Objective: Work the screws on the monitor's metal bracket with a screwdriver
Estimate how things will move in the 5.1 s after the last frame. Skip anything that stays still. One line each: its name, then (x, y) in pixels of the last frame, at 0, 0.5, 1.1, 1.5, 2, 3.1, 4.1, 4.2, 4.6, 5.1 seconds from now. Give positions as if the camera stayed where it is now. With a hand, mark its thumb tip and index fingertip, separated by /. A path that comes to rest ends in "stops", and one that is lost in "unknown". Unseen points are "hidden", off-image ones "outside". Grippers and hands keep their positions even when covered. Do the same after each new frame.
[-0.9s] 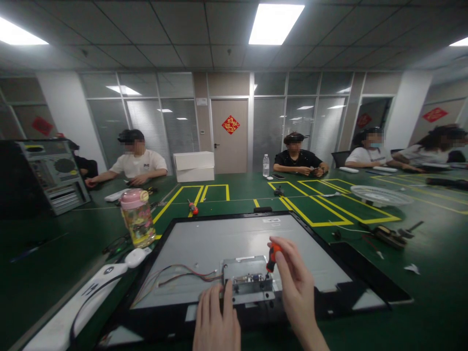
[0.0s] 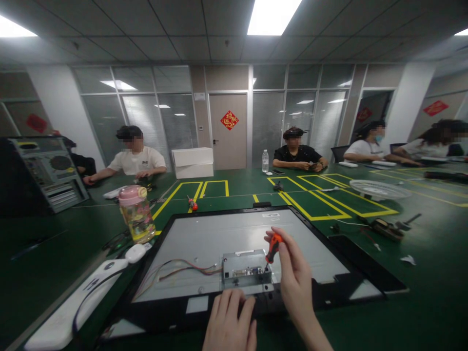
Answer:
orange and black screwdriver: (271, 252) (274, 254) (272, 253) (275, 251) (266, 256) (255, 262) (258, 258) (259, 259) (281, 253) (286, 253)
left hand: (241, 315)/(252, 301) (243, 316)/(254, 303) (242, 316)/(253, 302) (241, 317)/(253, 303) (242, 313)/(253, 309) (228, 302)/(224, 275) (223, 252)/(229, 248) (223, 252)/(229, 247) (224, 253)/(230, 248) (234, 276)/(237, 282)
right hand: (280, 242)/(270, 231) (279, 244)/(272, 240) (277, 244)/(271, 236) (273, 246)/(274, 227) (266, 255)/(277, 236) (255, 261)/(258, 241) (257, 258)/(263, 238) (258, 258)/(264, 238) (278, 248)/(295, 235) (286, 245)/(305, 233)

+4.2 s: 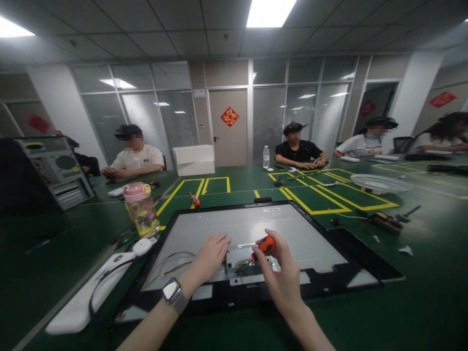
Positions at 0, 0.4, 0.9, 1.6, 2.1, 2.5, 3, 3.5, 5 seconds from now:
orange and black screwdriver: (260, 251) (280, 244) (285, 244) (281, 244) (266, 249) (260, 249) (262, 248) (247, 241) (246, 239)
left hand: (225, 245)/(231, 241) (226, 246)/(232, 242) (236, 267)/(239, 272) (234, 274)/(238, 281) (233, 275)/(238, 282) (230, 257)/(234, 262) (225, 250)/(231, 252) (224, 252)/(233, 250) (223, 252)/(233, 247)
right hand: (259, 250)/(264, 231) (277, 240)/(293, 228) (285, 236)/(304, 225) (280, 237)/(298, 225) (264, 244)/(275, 229) (258, 248)/(265, 232) (258, 248)/(266, 233) (248, 241)/(244, 225) (252, 220)/(244, 216)

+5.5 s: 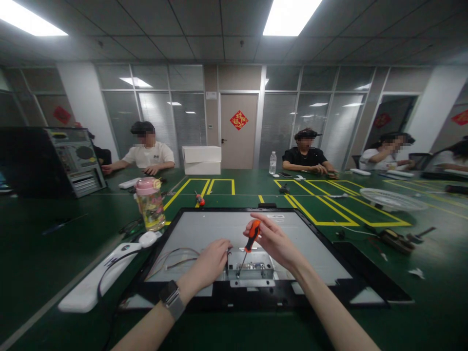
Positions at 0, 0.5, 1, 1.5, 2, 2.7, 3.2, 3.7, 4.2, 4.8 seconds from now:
orange and black screwdriver: (250, 241) (252, 243) (254, 245) (252, 241) (253, 243) (251, 244) (251, 243) (252, 243) (251, 241) (267, 236)
right hand: (260, 224)/(252, 218) (262, 226)/(252, 217) (264, 230)/(255, 224) (263, 221)/(253, 220) (262, 224)/(257, 222) (262, 224)/(255, 224) (263, 222)/(257, 224) (263, 224)/(254, 220) (257, 227)/(250, 220) (276, 216)/(278, 218)

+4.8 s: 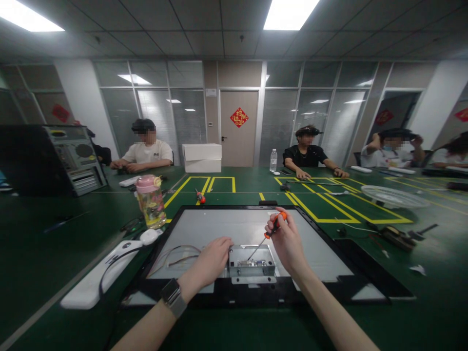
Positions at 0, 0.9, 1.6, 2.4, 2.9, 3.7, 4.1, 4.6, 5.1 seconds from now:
orange and black screwdriver: (269, 233) (294, 238) (279, 240) (278, 241) (272, 241) (270, 242) (273, 241) (267, 240) (271, 241)
right hand: (278, 213)/(280, 215) (310, 201)/(312, 222) (281, 211)/(286, 231) (280, 212)/(285, 234) (267, 218)/(272, 233) (261, 224)/(265, 231) (268, 218)/(271, 229) (264, 219)/(263, 234) (266, 220)/(266, 234)

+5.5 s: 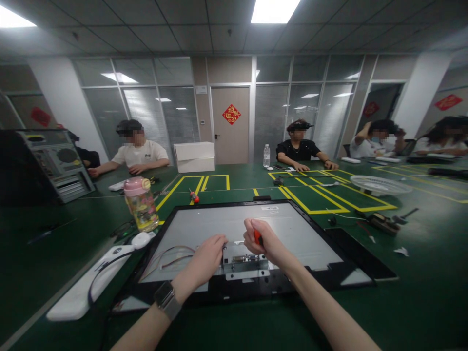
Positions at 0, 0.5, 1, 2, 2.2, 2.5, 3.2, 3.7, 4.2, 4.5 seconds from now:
orange and black screwdriver: (258, 240) (259, 234) (259, 232) (258, 233) (262, 232) (263, 233) (268, 235) (263, 232) (255, 230) (256, 231)
right hand: (249, 220)/(255, 239) (260, 206)/(254, 226) (255, 220)/(249, 216) (255, 218)/(251, 215) (256, 218)/(257, 220) (260, 221)/(254, 221) (264, 221)/(260, 222) (266, 220)/(258, 213) (249, 226)/(248, 210) (257, 227)/(249, 212)

